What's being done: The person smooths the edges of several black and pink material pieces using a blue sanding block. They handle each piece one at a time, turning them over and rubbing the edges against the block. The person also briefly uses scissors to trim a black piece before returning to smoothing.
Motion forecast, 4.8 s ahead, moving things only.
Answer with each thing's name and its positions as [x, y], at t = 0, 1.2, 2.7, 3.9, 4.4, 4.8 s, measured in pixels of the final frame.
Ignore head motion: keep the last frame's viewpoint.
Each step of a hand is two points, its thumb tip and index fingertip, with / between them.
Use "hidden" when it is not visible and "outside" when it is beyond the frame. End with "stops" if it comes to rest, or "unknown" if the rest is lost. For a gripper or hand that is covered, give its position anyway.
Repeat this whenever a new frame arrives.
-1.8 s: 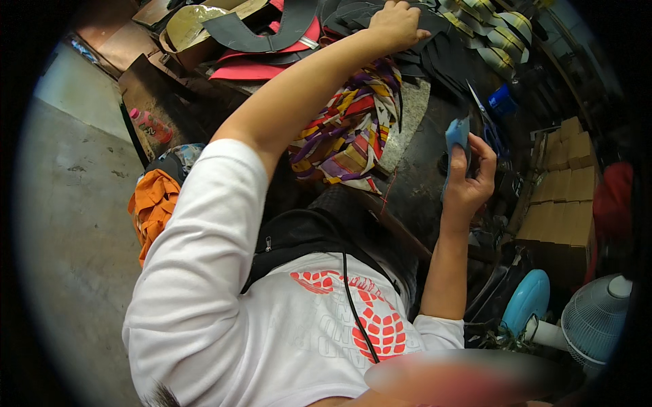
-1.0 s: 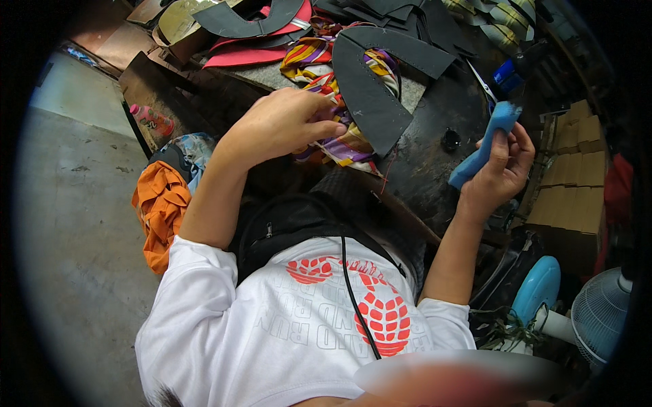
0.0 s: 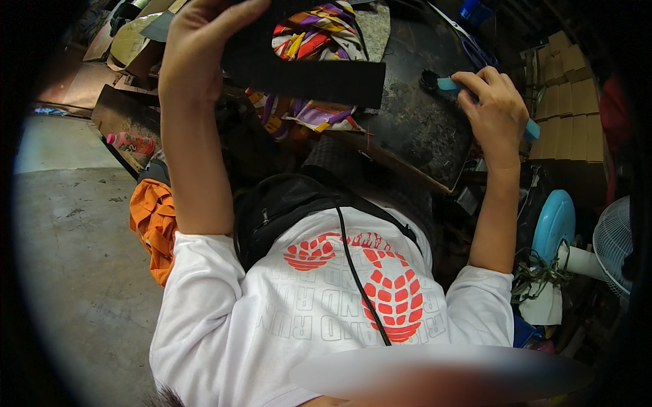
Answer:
blue sanding block: [479, 99] [457, 53] [462, 48] [424, 73] [456, 65] [418, 78]
black U-shaped material piece: [250, 56] [320, 132] [313, 140] [353, 130] [346, 131] [358, 118]
left hand: outside [359, 65]/[370, 69] [357, 70]/[369, 75] [376, 51]/[383, 63] [376, 54]/[390, 70] [378, 38]/[399, 50]
right hand: [464, 88]/[460, 78] [458, 51]/[458, 36] [457, 61]/[463, 41] [437, 93]/[438, 75] [453, 82]/[463, 66] [419, 93]/[428, 74]

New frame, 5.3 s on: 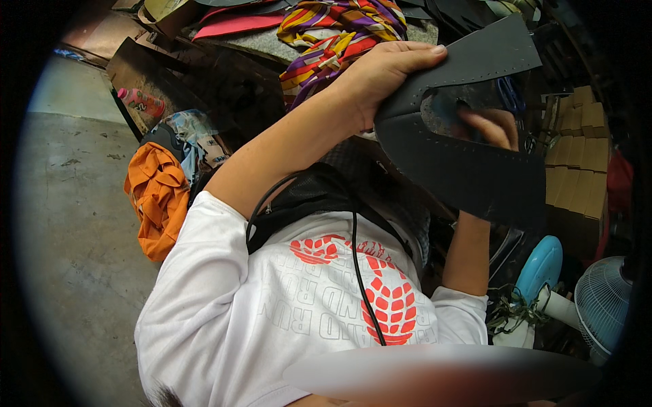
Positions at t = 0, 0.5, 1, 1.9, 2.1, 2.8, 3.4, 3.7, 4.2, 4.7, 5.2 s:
blue sanding block: [448, 110] [429, 99] [439, 70] [411, 66] [425, 81] [445, 96] [500, 133] [499, 133] [451, 72] [429, 71] [440, 71]
black U-shaped material piece: [399, 120] [393, 87] [371, 84] [398, 38] [401, 29] [397, 16] [363, 33] [368, 32] [395, 13] [396, 0] outside
left hand: [440, 49]/[457, 65] [448, 24]/[454, 35] [364, 90]/[343, 87] [377, 36]/[379, 32] [383, 26]/[385, 21] [377, 9]/[381, 7] [352, 29]/[351, 15] [356, 37]/[362, 26] [367, 24]/[384, 32] [373, 11]/[386, 24] [380, 3]/[393, 16]
right hand: [450, 127]/[458, 108] [448, 115]/[448, 96] [441, 75]/[446, 61] [419, 90]/[422, 74] [432, 86]/[432, 70] [457, 100]/[450, 81] [488, 124]/[489, 113] [489, 122]/[487, 112] [456, 77]/[458, 56] [432, 70]/[430, 52] [447, 72]/[445, 48]

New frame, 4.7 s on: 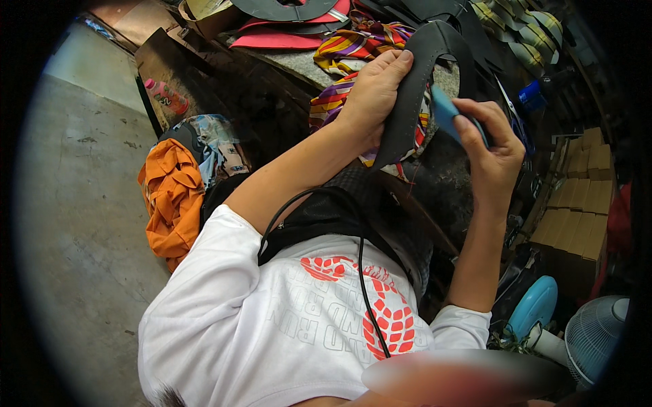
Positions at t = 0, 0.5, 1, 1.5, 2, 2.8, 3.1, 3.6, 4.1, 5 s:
blue sanding block: [451, 115] [462, 117] [449, 131] [454, 125] [464, 109] [466, 145] [465, 124] [462, 123] [451, 132] [493, 128]
black U-shaped material piece: [430, 43] [436, 40] [438, 45] [445, 48] [452, 45] [437, 41] [423, 59] [420, 61] [423, 60] [435, 52]
left hand: [407, 50]/[417, 65] [415, 44]/[425, 58] [418, 46]/[426, 61] [426, 50]/[432, 67] [426, 53]/[441, 64] [422, 41]/[431, 50] [419, 48]/[415, 46] [427, 56]/[413, 49] [429, 50]/[410, 41] [437, 60]/[424, 47]
right hand: [455, 115]/[454, 98] [468, 118]/[469, 96] [456, 139]/[457, 119] [457, 131]/[457, 111] [474, 112]/[475, 95] [469, 152]/[471, 128] [464, 129]/[470, 107] [464, 133]/[469, 112] [459, 144]/[458, 124] [496, 133]/[500, 117]

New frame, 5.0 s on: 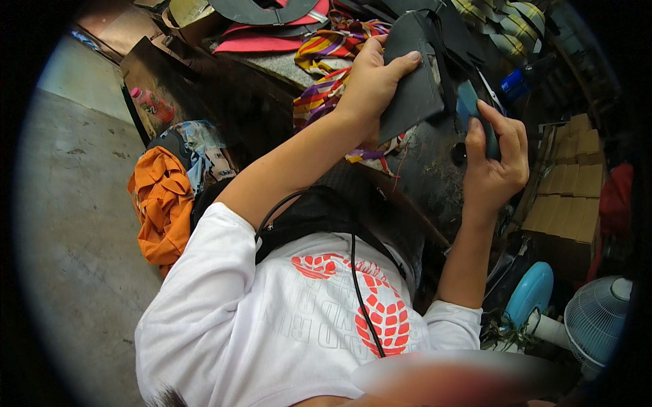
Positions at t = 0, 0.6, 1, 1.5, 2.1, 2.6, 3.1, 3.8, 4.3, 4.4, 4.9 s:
blue sanding block: [474, 116] [478, 114] [475, 118] [483, 139] [504, 168] [481, 162] [481, 157] [499, 180] [504, 168] [506, 168] [500, 140]
black U-shaped material piece: [413, 46] [357, 56] [249, 33] [276, 26] [257, 18] stops
black U-shaped piece with pink backing: hidden hidden hidden hidden hidden hidden hidden [321, 67] [326, 76] [326, 72] [353, 105]
multicolored striped cloth: [336, 71] [336, 71] [336, 71] [336, 71] [370, 91] [365, 67] stops
left hand: [415, 54]/[403, 42] [339, 115]/[368, 105] [260, 33]/[278, 11] [288, 25]/[286, 13] [405, 84]/[412, 56] [426, 4]/outside outside [320, 84]/[299, 40] [339, 41]/[341, 29] [334, 36]/[338, 27] [354, 78]/[364, 71]
right hand: [477, 121]/[480, 105] [484, 119]/[488, 106] [481, 121]/[483, 108] [487, 143]/[493, 131] [506, 172]/[512, 164] [483, 165]/[491, 153] [484, 157]/[492, 149] [493, 174]/[493, 163] [479, 156]/[479, 149] [483, 156]/[482, 148] [501, 144]/[507, 130]

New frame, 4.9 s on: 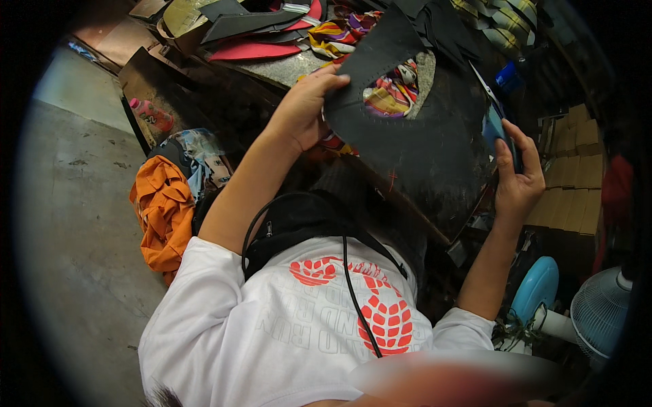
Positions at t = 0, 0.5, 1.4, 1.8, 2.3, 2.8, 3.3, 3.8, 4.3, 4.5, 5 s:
blue sanding block: [496, 134] [486, 115] [469, 145] [479, 119] [466, 133] [466, 138] [459, 118] [431, 124] [427, 141] [418, 139] [453, 151]
black U-shaped piece with pink backing: [346, 107] [336, 152] [339, 142] [339, 151] [348, 138] [347, 149] [362, 148] [381, 143] [385, 134] [389, 125] [367, 80]
left hand: [346, 79]/[355, 72] [374, 109]/[390, 104] [377, 116]/[387, 116] [376, 123]/[389, 122] [370, 119]/[383, 116] [378, 111]/[390, 107] [394, 104]/[402, 112] [408, 100]/[418, 105] [419, 86]/[429, 92] [424, 77]/[435, 81] [383, 23]/[386, 22]
right hand: [498, 139]/[503, 124] [493, 117]/[490, 105] [464, 146]/[472, 132] [481, 122]/[484, 109] [465, 139]/[471, 122] [461, 147]/[474, 128] [455, 128]/[470, 119] [432, 138]/[440, 126] [432, 155]/[434, 133] [426, 162]/[420, 141] [476, 155]/[469, 137]

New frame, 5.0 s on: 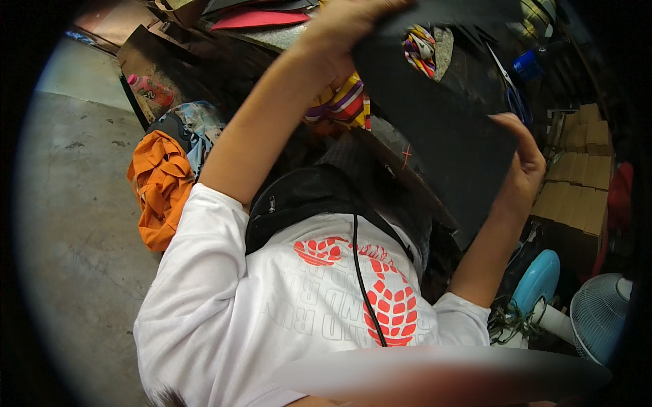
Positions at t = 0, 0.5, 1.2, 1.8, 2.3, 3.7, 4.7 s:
blue sanding block: [471, 132] [497, 147] [533, 175] [484, 144] [440, 93] [443, 106] [428, 93]
black U-shaped piece with pink backing: [382, 51] [360, 23] [372, 28] [389, 25] [401, 23] [411, 15] [404, 20]
left hand: outside [395, 82]/[399, 75] outside [375, 45]/[361, 23] [384, 36]/[393, 39] [400, 25]/[407, 28] [392, 14]/[396, 16]
right hand: [495, 139]/[488, 119] [505, 145]/[509, 127] [552, 169]/[556, 154] [494, 134]/[498, 114] [445, 100]/[448, 83] [448, 106]/[444, 81] [422, 105]/[425, 82]

